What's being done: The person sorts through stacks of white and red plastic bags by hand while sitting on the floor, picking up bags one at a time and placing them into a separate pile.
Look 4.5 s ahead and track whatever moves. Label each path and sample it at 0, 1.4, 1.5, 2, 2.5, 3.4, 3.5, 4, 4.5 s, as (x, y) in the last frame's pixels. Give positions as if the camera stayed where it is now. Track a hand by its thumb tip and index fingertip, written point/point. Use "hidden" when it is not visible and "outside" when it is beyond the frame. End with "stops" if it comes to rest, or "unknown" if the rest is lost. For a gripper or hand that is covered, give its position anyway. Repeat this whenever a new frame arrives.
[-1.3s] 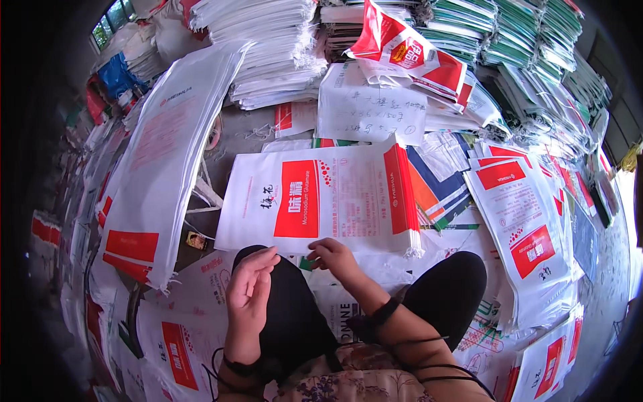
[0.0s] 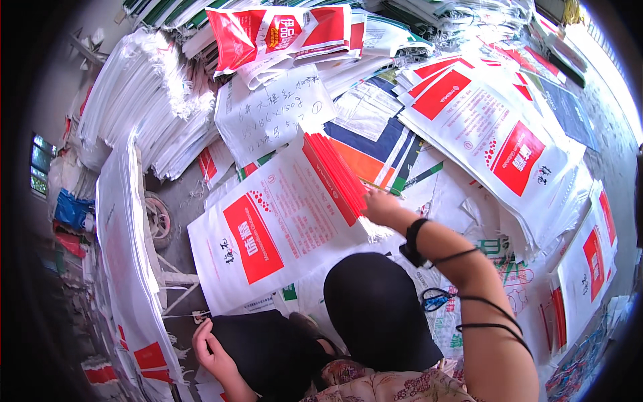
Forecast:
left hand: (207, 335)/(208, 325) (224, 313)/(228, 304) (223, 313)/(228, 304) unknown
right hand: (363, 211)/(367, 199) (364, 241)/(362, 222) (367, 243)/(363, 224) (366, 252)/(359, 237) (365, 253)/(359, 241) (362, 256)/(354, 246) (363, 256)/(355, 246) (386, 226)/(375, 216) (285, 177)/(274, 160)

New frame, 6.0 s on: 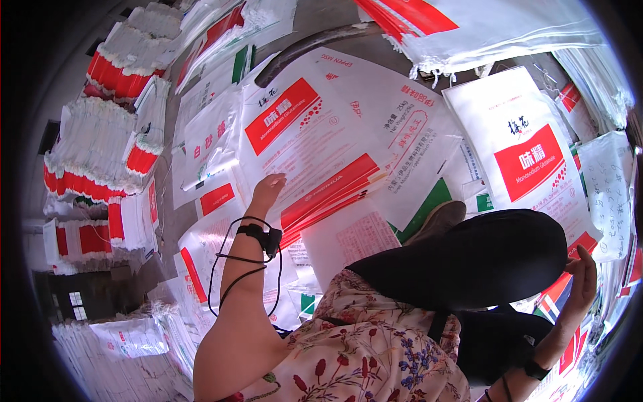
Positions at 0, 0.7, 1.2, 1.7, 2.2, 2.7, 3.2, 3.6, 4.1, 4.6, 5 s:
white and red MSG bag: (299, 144) (299, 144) (297, 143) (293, 134) (302, 144) (300, 143) (316, 142) (402, 150) (454, 164) (569, 180) (544, 196)
left hand: (284, 181)/(284, 176) (275, 191)/(274, 184) (300, 206)/(299, 200) (256, 185)/(268, 164) (312, 213)/(310, 201) (320, 203)/(316, 194) (338, 186)/(351, 179) (478, 213)/(496, 204) (539, 245)/(549, 197) (450, 192)/(445, 199) (477, 175)/(468, 191)
right hand: (582, 264)/(580, 247) (579, 256)/(576, 241) (579, 254)/(576, 238) (579, 256)/(577, 241) (573, 258)/(570, 243) (569, 259)/(565, 245) (568, 250)/(563, 239) (534, 201)/(533, 198) (553, 176)/(542, 172) unknown

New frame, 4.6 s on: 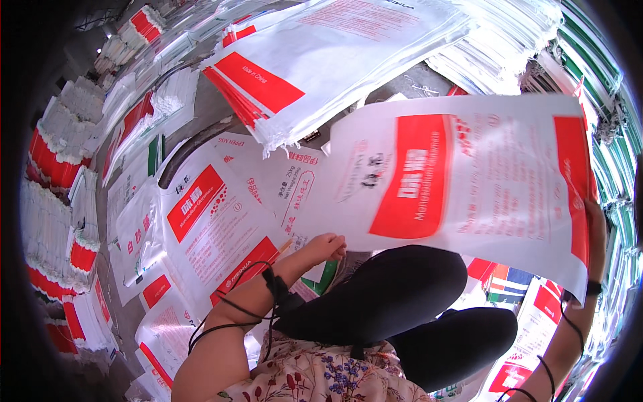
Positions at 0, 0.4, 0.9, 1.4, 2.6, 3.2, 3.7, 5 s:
white and red MSG bag: (457, 179) (452, 199) (445, 197) (442, 193) (452, 198) (442, 188) (444, 188) (306, 129)
left hand: (346, 236)/(347, 243) (375, 211)/(375, 227) (369, 202)/(368, 207) (352, 189)/(348, 195) (348, 184)/(347, 192) (356, 190)/(352, 208) (372, 192)/(365, 198) (285, 134)/(297, 123)
right hand: (579, 211)/(570, 200) (538, 255)/(532, 250) (511, 260)/(512, 254) (498, 259)/(498, 263) (486, 267)/(485, 276) (486, 268)/(487, 274) (513, 231)/(517, 240) (319, 143)/(316, 119)

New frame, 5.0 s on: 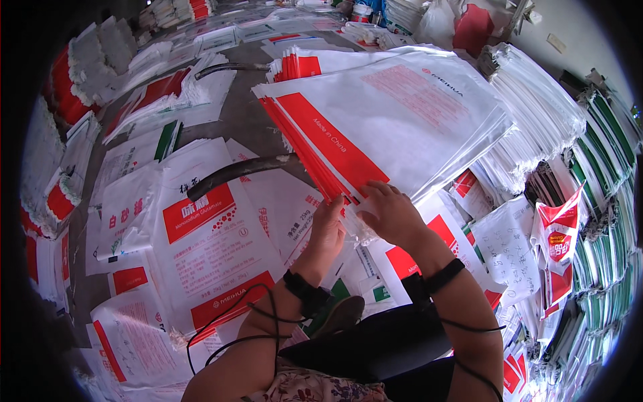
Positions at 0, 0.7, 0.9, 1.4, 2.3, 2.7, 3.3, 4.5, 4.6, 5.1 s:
bunch of white and red woven bags: (387, 123) (386, 123) (387, 123) (423, 86) (414, 102) (397, 110) (429, 84) (432, 60) (404, 72) (407, 128)
left hand: (339, 196)/(346, 184) (350, 197)/(348, 183) (353, 194)/(349, 181) (340, 200)/(341, 190) (353, 201)/(351, 186) (352, 201)/(349, 187) (350, 202)/(349, 187) (334, 200)/(340, 191) (333, 199)/(341, 190) (347, 200)/(345, 185)
right hand: (365, 213)/(367, 189) (369, 219)/(367, 189) (369, 209)/(366, 182) (445, 149)/(414, 115) (421, 171)/(407, 144) (385, 207)/(374, 185) (464, 130)/(452, 107) (473, 146)/(436, 97) (441, 183)/(400, 145) (365, 210)/(369, 197)

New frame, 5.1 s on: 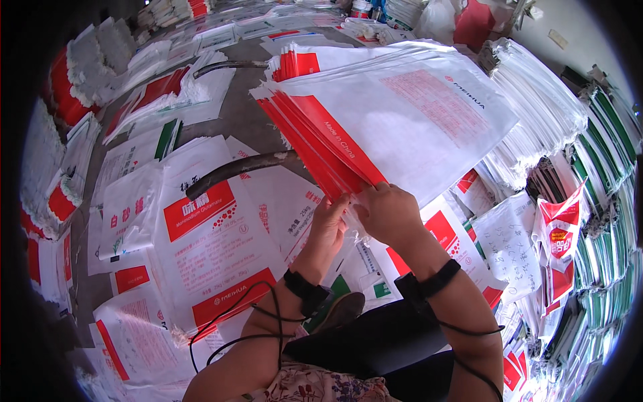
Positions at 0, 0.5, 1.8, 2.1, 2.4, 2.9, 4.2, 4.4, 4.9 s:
bunch of white and red woven bags: (407, 123) (431, 76) (403, 126) (403, 127) (415, 99) (404, 126) (427, 75) (431, 92) (400, 126)
right hand: (363, 207)/(368, 194) (442, 151)/(435, 140) (372, 213)/(373, 192) (380, 211)/(367, 185) (440, 154)/(417, 132) (374, 212)/(371, 198) (447, 150)/(429, 109) (424, 197)/(398, 168) (359, 209)/(365, 199)

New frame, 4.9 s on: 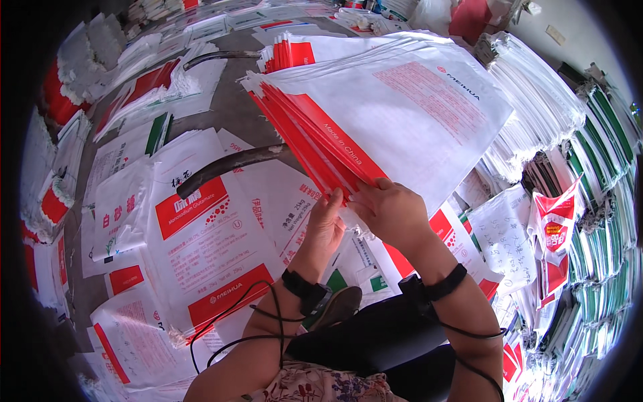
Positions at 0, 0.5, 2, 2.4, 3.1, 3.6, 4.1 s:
bunch of white and red woven bags: (400, 119) (399, 118) (491, 187) (573, 260) (533, 265) (525, 346) (487, 347)
left hand: (338, 191)/(341, 177) (339, 192)/(344, 179) (355, 161)/(353, 119) (518, 243)/(525, 192) (443, 271)/(450, 240) (483, 262)/(487, 245) (447, 281)/(455, 267)
right hand: (358, 206)/(364, 194) (364, 205)/(368, 196) (542, 302)/(544, 291) (598, 295)/(611, 287) unknown

